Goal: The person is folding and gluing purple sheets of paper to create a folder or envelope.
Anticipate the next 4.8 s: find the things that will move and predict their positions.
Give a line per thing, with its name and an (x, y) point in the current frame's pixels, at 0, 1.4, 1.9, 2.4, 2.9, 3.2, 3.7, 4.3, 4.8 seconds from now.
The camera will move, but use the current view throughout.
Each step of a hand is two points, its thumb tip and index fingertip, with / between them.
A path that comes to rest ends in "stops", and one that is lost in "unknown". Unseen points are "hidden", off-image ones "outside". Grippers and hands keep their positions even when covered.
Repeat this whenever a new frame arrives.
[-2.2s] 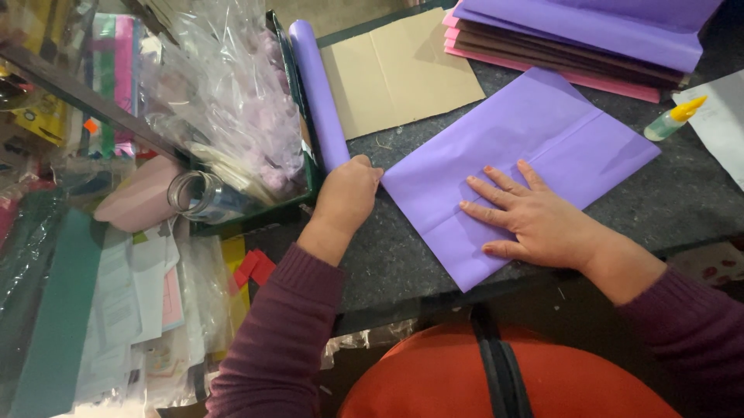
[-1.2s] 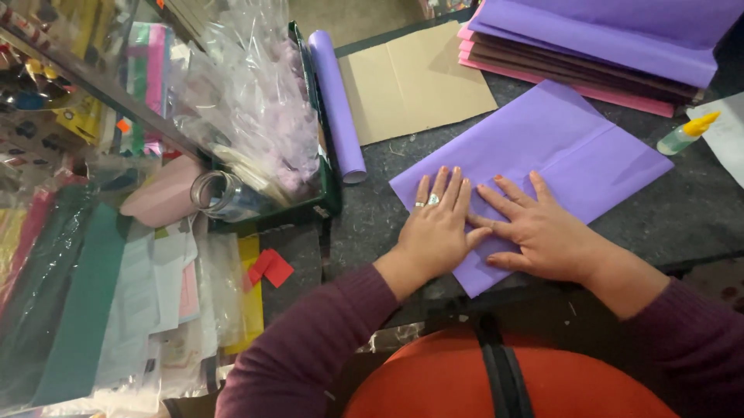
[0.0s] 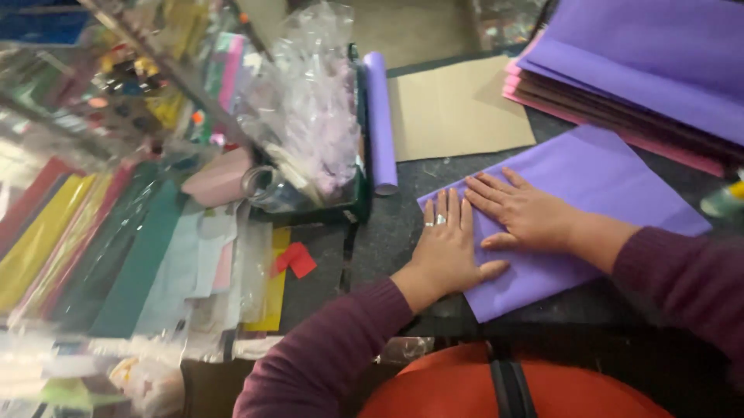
folded purple paper sheet: (558, 218) (538, 204) (510, 196) (483, 192) (549, 191) (564, 202) (569, 202) (565, 203) (561, 203)
left hand: (504, 265)/(460, 193) (488, 243)/(452, 185) (471, 236)/(480, 203) (494, 249)/(471, 199) (506, 262)/(490, 211) (510, 266)/(497, 214) (517, 267)/(494, 210) (519, 271)/(485, 211) (521, 268)/(485, 207)
right hand: (485, 246)/(468, 192) (478, 160)/(478, 150) (467, 152)/(469, 141) (490, 208)/(479, 172) (518, 240)/(510, 189) (542, 250)/(545, 194) (577, 237)/(619, 182) (589, 244)/(611, 188) (595, 227)/(659, 175)

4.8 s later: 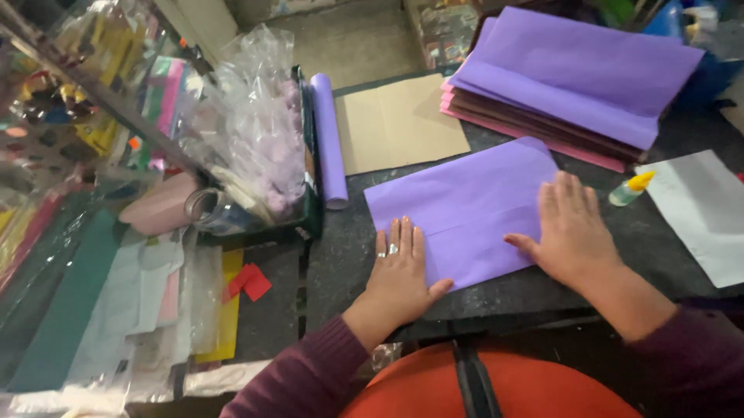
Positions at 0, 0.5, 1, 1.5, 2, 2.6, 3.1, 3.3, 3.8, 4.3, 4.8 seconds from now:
folded purple paper sheet: (477, 218) (475, 219) (479, 221) (478, 222) (477, 224) (470, 232) stops
left hand: (449, 282)/(412, 227) (470, 253)/(449, 213) (443, 229)/(403, 184) (438, 231)/(409, 186) (441, 232)/(405, 184) (441, 235)/(410, 185) (430, 233)/(389, 182) (419, 232)/(372, 185) (405, 242)/(361, 194) (393, 232)/(360, 195) (392, 234)/(359, 196)
right hand: (507, 237)/(551, 187) (448, 271)/(436, 228) (447, 273)/(444, 223) (438, 226)/(432, 181) (466, 199)/(485, 151) (462, 209)/(489, 163) (474, 214)/(504, 157) (481, 209)/(519, 154) (486, 204)/(525, 153) (396, 293)/(398, 238) (512, 249)/(528, 213)

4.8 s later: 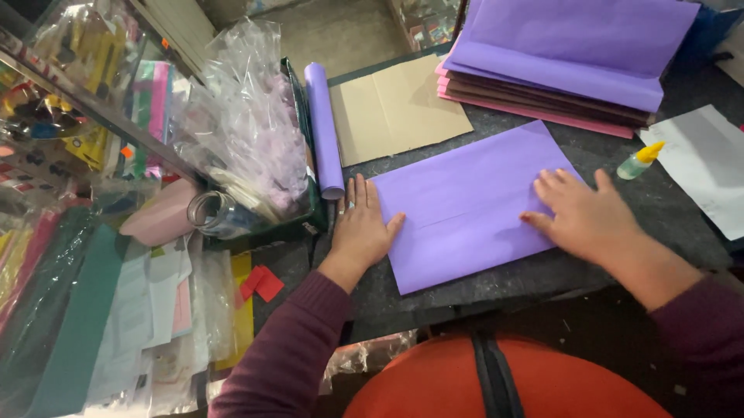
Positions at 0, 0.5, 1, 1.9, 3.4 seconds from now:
left hand: (401, 216)/(364, 181) (438, 227)/(416, 186) (438, 253)/(388, 203) (475, 219)/(449, 175) (440, 218)/(398, 158)
right hand: (524, 220)/(538, 181) (537, 209)/(570, 174) (538, 211)/(579, 166) (504, 208)/(504, 175) (529, 170)/(565, 143)

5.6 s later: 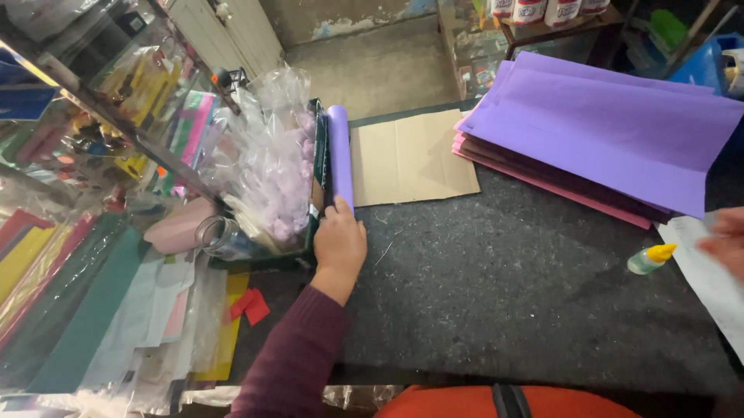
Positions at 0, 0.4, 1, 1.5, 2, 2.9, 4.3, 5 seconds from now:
rolled purple paper sheet: (341, 160) (372, 193) (483, 216) (475, 235) (466, 244) (471, 262) (463, 280) (451, 277)
left hand: (359, 223)/(333, 197) (344, 252)/(342, 232) (412, 302)/(409, 268) (451, 272)/(442, 243) (433, 253)/(449, 252) (381, 187)/(383, 188) (447, 314)/(440, 301) (423, 296)/(406, 280)
right hand: (699, 254)/(701, 227) (541, 304)/(538, 266) (470, 232)/(466, 215) (469, 243)/(474, 223) (480, 250)/(504, 202) (517, 351)/(496, 330) (478, 321)/(458, 279) (554, 275)/(565, 277)

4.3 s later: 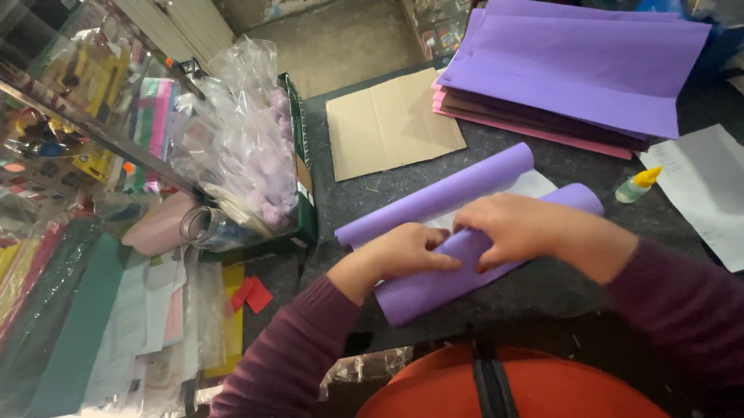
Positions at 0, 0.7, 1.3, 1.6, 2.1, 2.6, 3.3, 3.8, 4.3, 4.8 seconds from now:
rolled purple paper sheet: (465, 232) (451, 234) (444, 236) (443, 235) (442, 230) (442, 229) (442, 228) (448, 237) stops
left hand: (455, 266)/(445, 258) (428, 254)/(408, 244) (416, 255)/(397, 248) (405, 266)/(387, 252) (394, 261)/(375, 245) (393, 263)/(373, 246) (409, 253)/(415, 246) (471, 274)/(459, 235) (469, 273)/(461, 234) (477, 278)/(462, 233)
right hand: (485, 268)/(460, 232) (548, 217)/(558, 217) (525, 215)/(546, 212) (526, 218)/(547, 216) (523, 210)/(545, 210) (518, 206)/(544, 207) (518, 207)/(547, 206) (517, 206)/(547, 207) (518, 207)/(552, 207) (511, 217)/(535, 211)

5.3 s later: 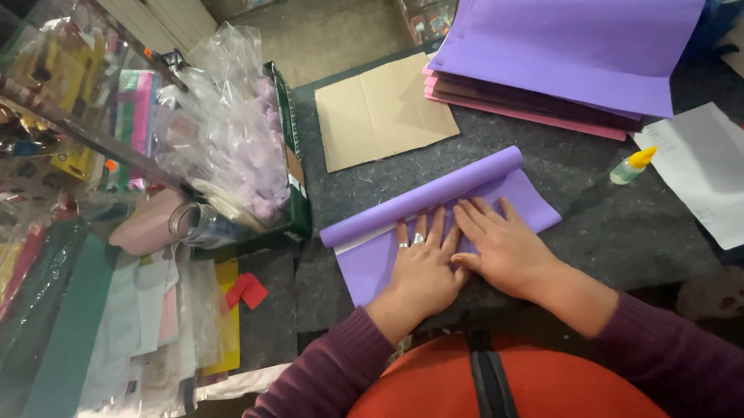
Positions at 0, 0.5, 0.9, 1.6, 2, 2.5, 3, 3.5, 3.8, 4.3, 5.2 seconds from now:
rolled purple paper sheet: (439, 225) (436, 224) (434, 231) (440, 225) (440, 227) (438, 218) (436, 215) (429, 216) stops
glue bottle with yellow tip: (631, 166) (631, 166) (631, 166) (631, 166) (631, 166) (631, 166) (640, 159) (476, 200) (459, 205) (472, 197) (466, 198)
left hand: (467, 266)/(454, 215) (470, 266)/(451, 218) (424, 289)/(399, 244) (421, 287)/(398, 241) (428, 280)/(405, 251) (430, 275)/(401, 204) (429, 271)/(399, 201) (425, 270)/(394, 200) (424, 269)/(399, 201) (421, 269)/(427, 226) (422, 269)/(428, 225)
right hand: (456, 262)/(458, 210) (478, 262)/(490, 203) (488, 259)/(516, 198) (519, 285)/(531, 220) (532, 268)/(551, 215) (629, 190)/(683, 177) (611, 168)/(642, 166) (465, 208)/(484, 191) (445, 215)/(456, 201) (466, 201)/(476, 193) (457, 203)/(470, 197)

